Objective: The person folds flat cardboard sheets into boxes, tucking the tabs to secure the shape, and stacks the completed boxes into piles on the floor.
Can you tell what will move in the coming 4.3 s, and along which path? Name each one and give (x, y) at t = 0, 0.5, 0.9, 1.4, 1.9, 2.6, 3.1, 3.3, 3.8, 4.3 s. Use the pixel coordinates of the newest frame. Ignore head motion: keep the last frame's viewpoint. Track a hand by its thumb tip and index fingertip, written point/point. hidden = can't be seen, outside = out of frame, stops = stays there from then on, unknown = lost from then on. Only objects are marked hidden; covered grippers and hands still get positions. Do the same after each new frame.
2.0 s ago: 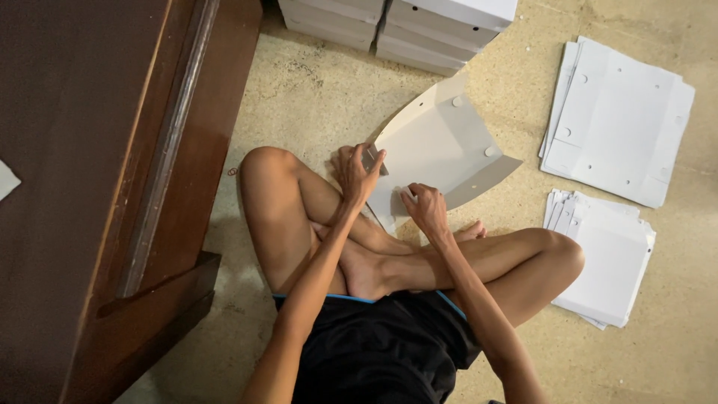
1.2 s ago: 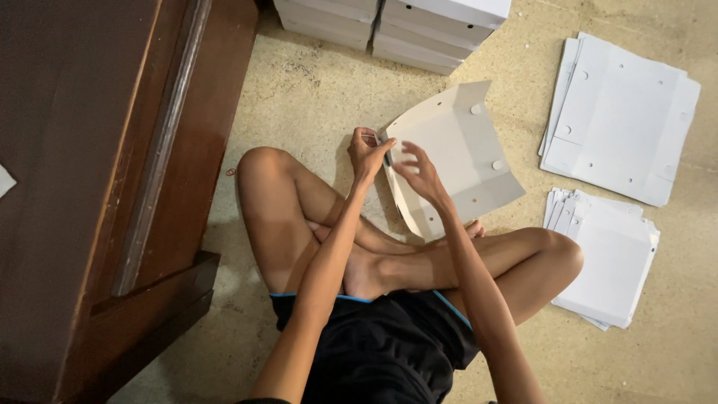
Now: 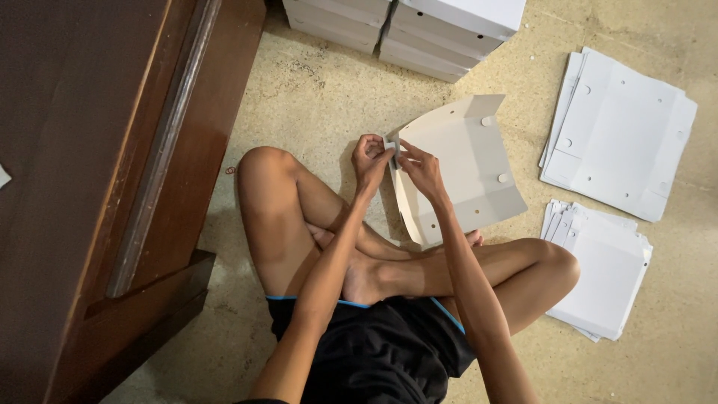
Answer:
left hand: (394, 150)/(383, 140) (393, 151)/(381, 143) (393, 145)/(379, 144) (390, 142)/(381, 140) (386, 149)/(372, 140) (401, 208)/(395, 203) (399, 213)/(391, 202) (401, 213)/(392, 202) (399, 210)/(390, 202) (396, 206)/(388, 204)
right hand: (398, 158)/(399, 139) (398, 160)/(398, 140) (397, 151)/(392, 143) (397, 141)/(392, 145) (398, 173)/(399, 161) (412, 191)/(411, 204) (403, 184)/(413, 205) (403, 187)/(413, 207) (396, 187)/(404, 208) (401, 206)/(395, 197)

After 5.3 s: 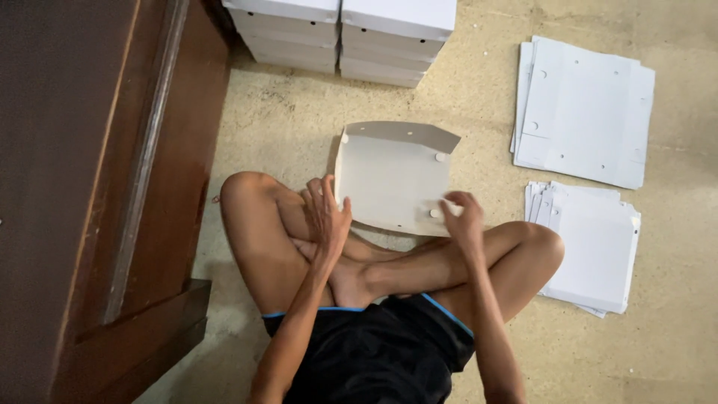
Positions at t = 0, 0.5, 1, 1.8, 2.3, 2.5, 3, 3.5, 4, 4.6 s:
deep white cardboard box base: (393, 180) (394, 177) (387, 180) (379, 176) (374, 173) (374, 173) (371, 173) (371, 174) (367, 171) (363, 171)
left hand: (346, 201)/(332, 180) (430, 233)/(436, 228) (432, 225)/(434, 202) (422, 195)/(426, 166) (416, 188)/(420, 165) (419, 188)/(420, 165) (426, 184)/(421, 164) (432, 177)/(418, 173) (418, 154)/(416, 156) (404, 160)/(408, 137)
right hand: (441, 203)/(447, 196) (448, 167)/(462, 153) (441, 161)/(442, 163) (418, 181)/(423, 174) (417, 192)/(424, 191) (418, 195)/(445, 186) (429, 166)/(442, 158) (422, 155)/(421, 154) (422, 153)/(418, 156) (414, 148)/(412, 154)

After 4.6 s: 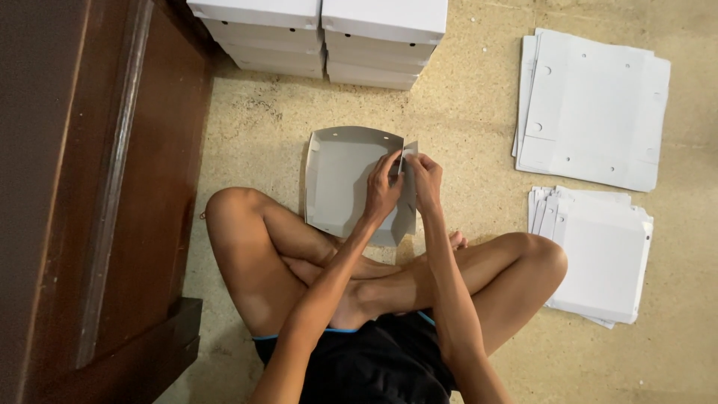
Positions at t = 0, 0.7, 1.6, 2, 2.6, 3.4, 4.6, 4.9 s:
deep white cardboard box base: (356, 184) (357, 186) (361, 182) (356, 175) (357, 176) (359, 174) (357, 157) (296, 131)
left hand: (399, 173)/(401, 149) (407, 180)/(406, 154) (417, 230)/(401, 182) (404, 204)/(396, 204) (399, 200)/(398, 205) (408, 200)/(404, 199) (352, 215)/(356, 213) (284, 187)/(282, 167)
right hand: (409, 158)/(408, 164) (410, 159)/(408, 156) (427, 180)/(421, 170) (410, 212)/(416, 199) (404, 213)/(411, 207) (403, 205)/(406, 203) (400, 208)/(425, 187) (392, 213)/(407, 192)

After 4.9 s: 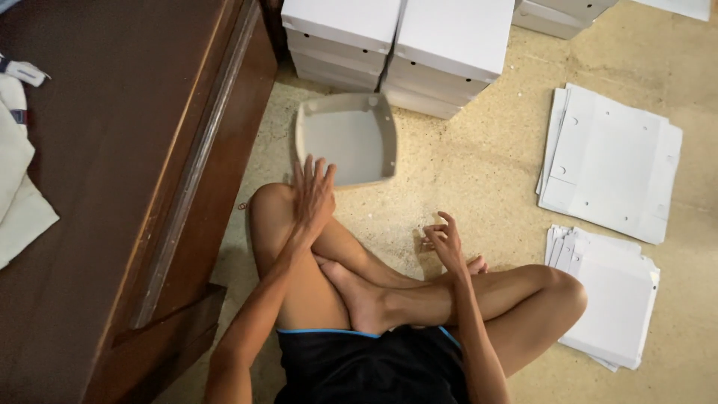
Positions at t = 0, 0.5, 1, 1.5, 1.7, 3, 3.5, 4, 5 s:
deep white cardboard box base: (344, 140) (332, 129) (320, 120) stops
shallow white cardboard box lid: (607, 302) (607, 302) (607, 302) (607, 302) (607, 302) (604, 300) (614, 307) (580, 202) (432, 204)
left hand: (329, 190)/(332, 171) (336, 181)/(335, 155) (344, 172)/(338, 172) (474, 227)/(476, 196) (577, 274)/(589, 236) (568, 293)/(573, 273) (577, 278)/(574, 249) (406, 217)/(393, 202) (388, 171)/(388, 167)
right hand: (424, 229)/(439, 212) (424, 229)/(431, 217) (426, 231)/(432, 218) (601, 304)/(601, 295) (592, 334)/(631, 347) (619, 334)/(652, 350) (641, 338)/(672, 358) (552, 262)/(570, 241) (384, 158)/(389, 156)

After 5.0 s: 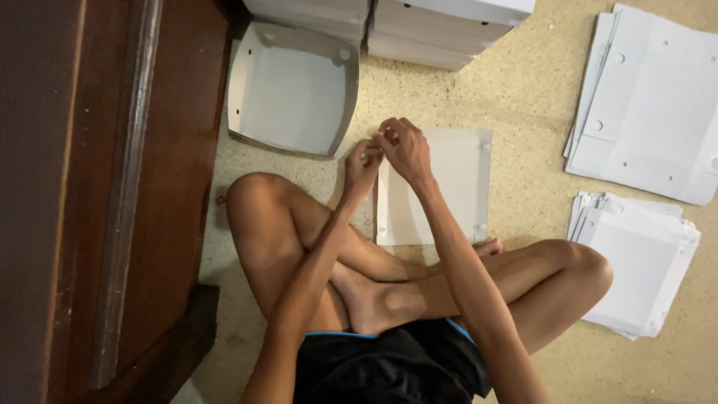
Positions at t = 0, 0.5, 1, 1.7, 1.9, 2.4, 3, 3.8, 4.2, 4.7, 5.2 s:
shallow white cardboard box lid: (434, 187) (437, 196) (438, 201) (438, 203) (438, 203) (438, 204) (440, 204) (442, 202) (447, 198) (445, 201) (453, 201)
left hand: (380, 150)/(381, 145) (392, 161)/(391, 157) (391, 166)/(390, 167) (393, 170)/(391, 173) (392, 169)/(390, 171) (391, 171)/(388, 173) (388, 172)/(386, 167) (394, 169)/(389, 164) (406, 166)/(386, 145) (391, 244)/(394, 219) (393, 234)/(390, 214)
right hand: (375, 136)/(380, 131) (400, 163)/(403, 157) (389, 172)/(394, 173) (390, 173)/(395, 165) (393, 174)/(394, 165) (391, 173)/(391, 168) (392, 166)/(390, 170) (399, 171)/(394, 167) (395, 229)/(408, 210) (397, 228)/(397, 222) (393, 258)/(404, 242)

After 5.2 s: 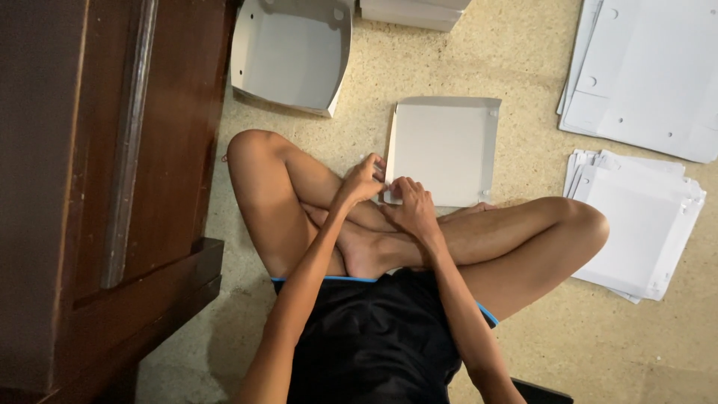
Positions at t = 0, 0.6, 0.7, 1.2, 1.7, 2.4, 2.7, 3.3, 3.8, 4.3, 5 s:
shallow white cardboard box lid: (443, 153) (441, 140) (441, 139) (444, 137) (441, 137) (441, 138) (441, 139) (442, 140) (447, 140) (443, 135) (442, 144)
left hand: (386, 188)/(383, 168) (388, 178)/(380, 160) (389, 175)/(378, 157) (392, 176)/(383, 151) stops
right hand: (384, 207)/(395, 191) (399, 188)/(400, 188) (396, 182)/(398, 181) (393, 170)/(394, 167) (390, 172)/(392, 168) (390, 178)/(391, 170) (392, 180)/(391, 171) (391, 178)/(392, 170) (392, 178)/(393, 169) (391, 175)/(394, 166) (390, 176)/(388, 168)

